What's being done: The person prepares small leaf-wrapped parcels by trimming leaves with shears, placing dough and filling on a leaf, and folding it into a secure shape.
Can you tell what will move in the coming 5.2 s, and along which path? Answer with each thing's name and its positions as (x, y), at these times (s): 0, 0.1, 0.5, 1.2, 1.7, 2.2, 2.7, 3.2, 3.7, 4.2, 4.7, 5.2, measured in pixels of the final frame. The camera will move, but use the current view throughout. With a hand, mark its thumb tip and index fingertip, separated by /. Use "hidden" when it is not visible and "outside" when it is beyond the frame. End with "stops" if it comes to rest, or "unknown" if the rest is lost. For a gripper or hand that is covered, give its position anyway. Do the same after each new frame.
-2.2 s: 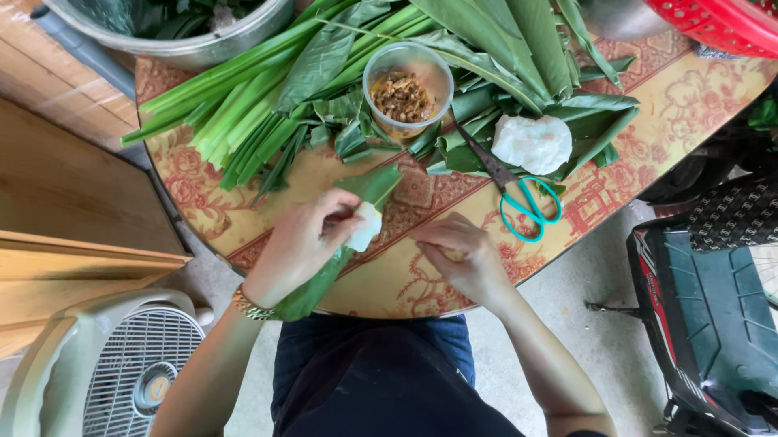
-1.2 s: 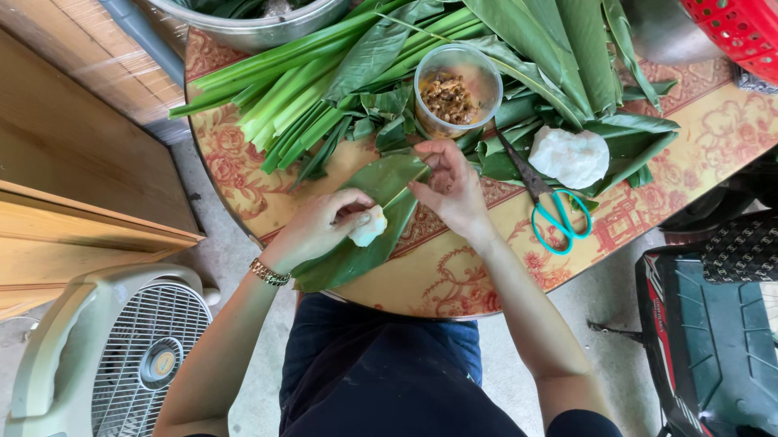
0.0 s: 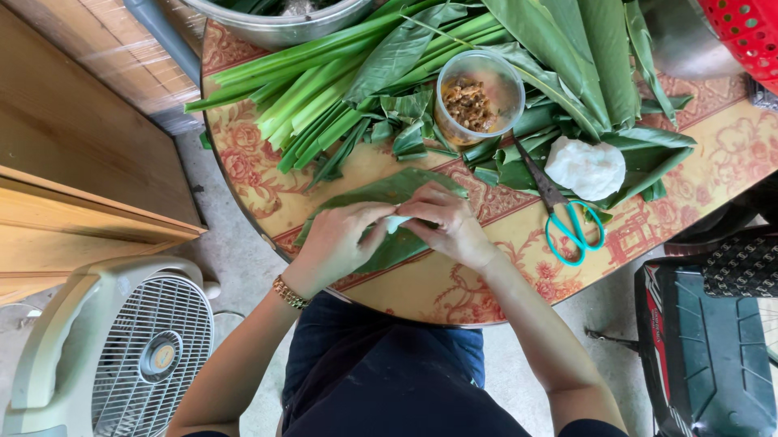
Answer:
small white filled dough piece: (395, 222) (394, 218) (396, 223) (390, 227) (392, 220) (389, 221) (431, 231) (433, 229) (441, 233) hidden hidden hidden
short narrow green leaf strip: hidden hidden hidden hidden hidden hidden hidden hidden (481, 188) (433, 226) (443, 235) (440, 234)
left hand: (384, 228)/(390, 209) (391, 233)/(391, 213) (376, 247)/(383, 235) (389, 235)/(385, 219) (380, 231)/(381, 207) (375, 227)/(375, 216) (411, 233)/(414, 218) (411, 233)/(414, 221) (442, 224)/(444, 200) (431, 226)/(424, 209) (423, 247)/(441, 228) (421, 251)/(436, 227)
right hand: (405, 226)/(400, 213) (405, 225)/(399, 214) (417, 242)/(408, 227) (400, 232)/(391, 211) (412, 224)/(402, 208) (407, 232)/(403, 215) (568, 143)/(569, 130) (525, 90)/(520, 88) (517, 187)/(519, 177) (452, 227)/(463, 217) (452, 239)/(446, 222) (447, 246)/(444, 227)

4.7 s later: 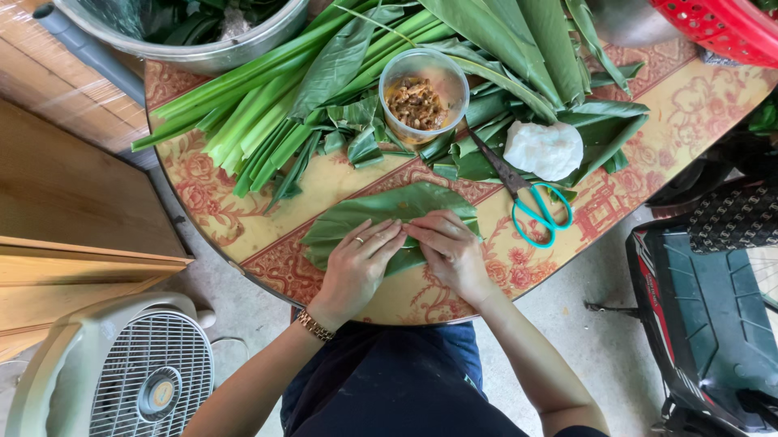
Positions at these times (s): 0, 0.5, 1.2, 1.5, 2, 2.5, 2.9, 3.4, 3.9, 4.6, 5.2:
broad green wrapping leaf: (391, 218) (391, 218) (391, 218) (391, 218) (391, 218) (403, 245) (406, 248) (415, 239) (427, 238) (415, 248) (403, 250)
short narrow green leaf strip: (407, 239) (404, 238) (400, 236) (402, 225) (409, 222) (409, 227) hidden hidden hidden hidden hidden
left hand: (389, 253)/(404, 232) (389, 258)/(400, 231) (404, 252)/(400, 223) (399, 244)/(398, 230) (402, 245)/(403, 230) (402, 239)/(400, 211) (397, 233)/(398, 218) (408, 241)/(403, 224) (405, 237)/(408, 222) (402, 224)/(397, 217) (388, 238)/(378, 228)
right hand: (418, 241)/(408, 226) (415, 248)/(407, 231) (413, 255)/(411, 230) (413, 248)/(408, 228) (425, 235)/(424, 226) (415, 206)/(405, 188) (422, 240)/(418, 223) (433, 246)/(433, 238) (422, 247)/(421, 205) (409, 233)/(407, 210) (419, 237)/(420, 212)

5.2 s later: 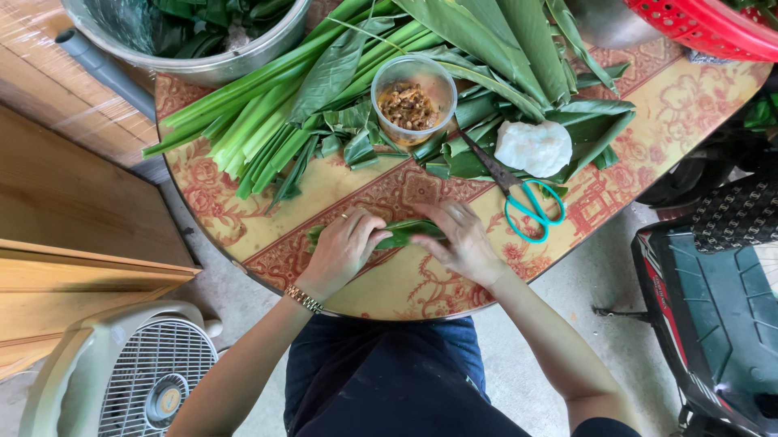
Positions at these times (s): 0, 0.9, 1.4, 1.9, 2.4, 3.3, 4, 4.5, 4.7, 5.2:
broad green wrapping leaf: (395, 234) (393, 231) (394, 236) (399, 240) (402, 244) (394, 263) (393, 268) (417, 265) (420, 263) (426, 262)
left hand: (389, 236)/(379, 227) (376, 235)/(381, 224) (379, 248)/(381, 233) (379, 246)/(378, 244) (387, 255)/(386, 240) (375, 267)/(355, 263) (365, 283)/(354, 278) (420, 269)/(413, 254) (418, 265)/(408, 258) (416, 268)/(405, 259)
right hand: (418, 235)/(418, 210) (434, 225)/(421, 225) (425, 238)/(423, 227) (430, 233)/(424, 228) (433, 240)/(422, 229) (422, 260)/(436, 254) (422, 264)/(438, 256) (424, 263)/(436, 255) (439, 256)/(446, 250) (456, 263)/(448, 248)

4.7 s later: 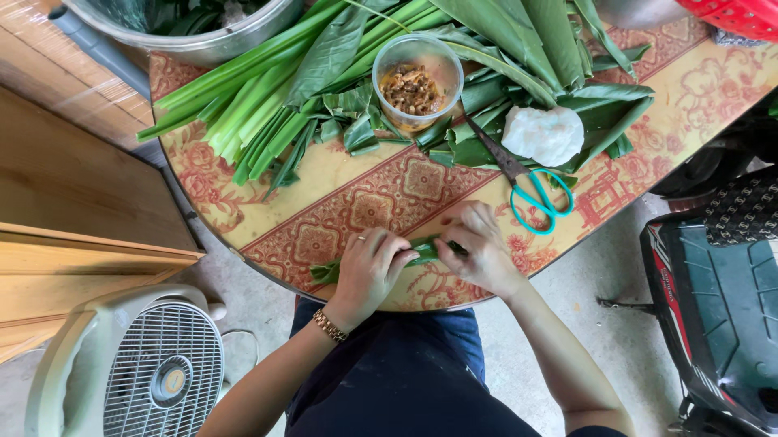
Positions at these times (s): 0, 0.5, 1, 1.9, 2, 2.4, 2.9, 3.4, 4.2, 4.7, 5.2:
broad green wrapping leaf: (413, 251) (414, 253) (413, 252) (413, 261) (412, 263) (406, 267) (392, 271) (400, 267) (402, 262) (393, 219) (396, 212)
left hand: (416, 254)/(406, 246) (414, 257)/(403, 247) (415, 258)/(404, 248) (415, 268)/(402, 257) (409, 272)/(395, 263) (394, 262)/(378, 256) (396, 302)/(419, 272) (381, 297)/(410, 275) (375, 273)/(373, 255) (372, 225)/(377, 214) (390, 203)/(392, 182)
right hand: (437, 244)/(445, 239) (455, 252)/(447, 237) (439, 266)/(446, 240) (432, 266)/(440, 259) (432, 267)/(442, 261) (430, 268)/(445, 264) (433, 270)/(450, 266) (433, 271)/(452, 267) (448, 261)/(456, 254) (422, 227)/(419, 215) (407, 242)/(383, 228)

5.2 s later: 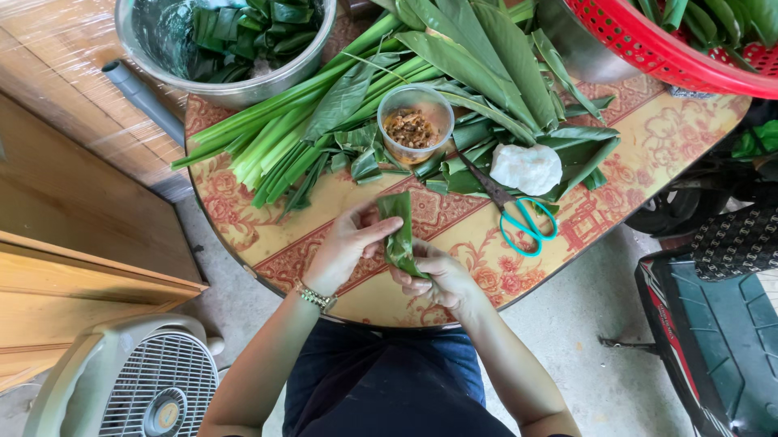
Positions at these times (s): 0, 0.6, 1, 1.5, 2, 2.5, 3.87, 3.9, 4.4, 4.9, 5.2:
broad green wrapping leaf: (399, 233) (402, 216) (419, 206) (421, 207) (409, 204) (404, 194) (407, 198) (406, 198) (365, 208) (401, 217) (381, 202)
teal-handled scissors: (503, 199) (503, 199) (503, 199) (503, 199) (499, 194) (499, 196) (464, 260) (465, 257) (480, 247) (433, 239) (446, 218)
left hand: (394, 224)/(395, 207) (376, 213)/(366, 197) (394, 227)/(402, 216) (410, 243)/(412, 228) (397, 232)/(406, 228) (394, 224)/(401, 222) (389, 238)/(392, 231) (389, 238)/(392, 231) (354, 253)/(358, 230) (381, 257)/(394, 227) (368, 245)/(377, 212)
right hand: (409, 260)/(387, 249) (442, 218)/(437, 218) (462, 182)/(465, 183) (418, 222)/(417, 214) (509, 217)/(511, 201) (513, 228)/(526, 212) (461, 289)/(472, 275) (462, 286)/(470, 277) (471, 293)/(495, 265) (429, 313)/(422, 237) (434, 269)/(443, 226)

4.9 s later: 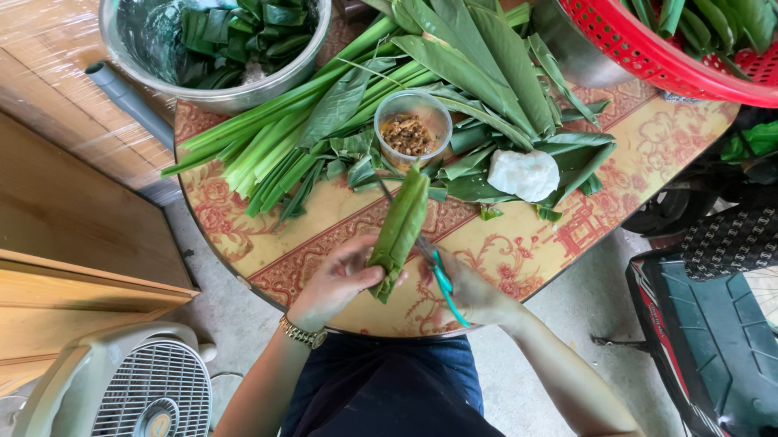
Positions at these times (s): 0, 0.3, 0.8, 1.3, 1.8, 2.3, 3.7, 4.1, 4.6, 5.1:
broad green wrapping leaf: (399, 231) (378, 216) (387, 233) (382, 248) (395, 251) (410, 245) (413, 237) (409, 239) (410, 238) (404, 234)
teal-handled scissors: (432, 256) (445, 233) (459, 258) (467, 266) (474, 230) (481, 238) stops
left hand: (379, 272)/(391, 240) (365, 259)/(374, 226) (358, 262)/(364, 228) (359, 268)/(370, 239) (375, 273)/(385, 243) (393, 270)/(399, 244) (369, 246)/(381, 213) (395, 256)/(396, 240) (385, 242)/(392, 243) (396, 257)/(396, 240)
right hand: (428, 328)/(419, 249) (432, 282)/(440, 236) (453, 335)/(459, 246) (457, 288)/(467, 288) (470, 254)/(475, 225) (410, 240)/(423, 218) (415, 259)/(421, 233) (432, 229)/(424, 225) (433, 213)/(427, 222) (430, 210)/(422, 223)

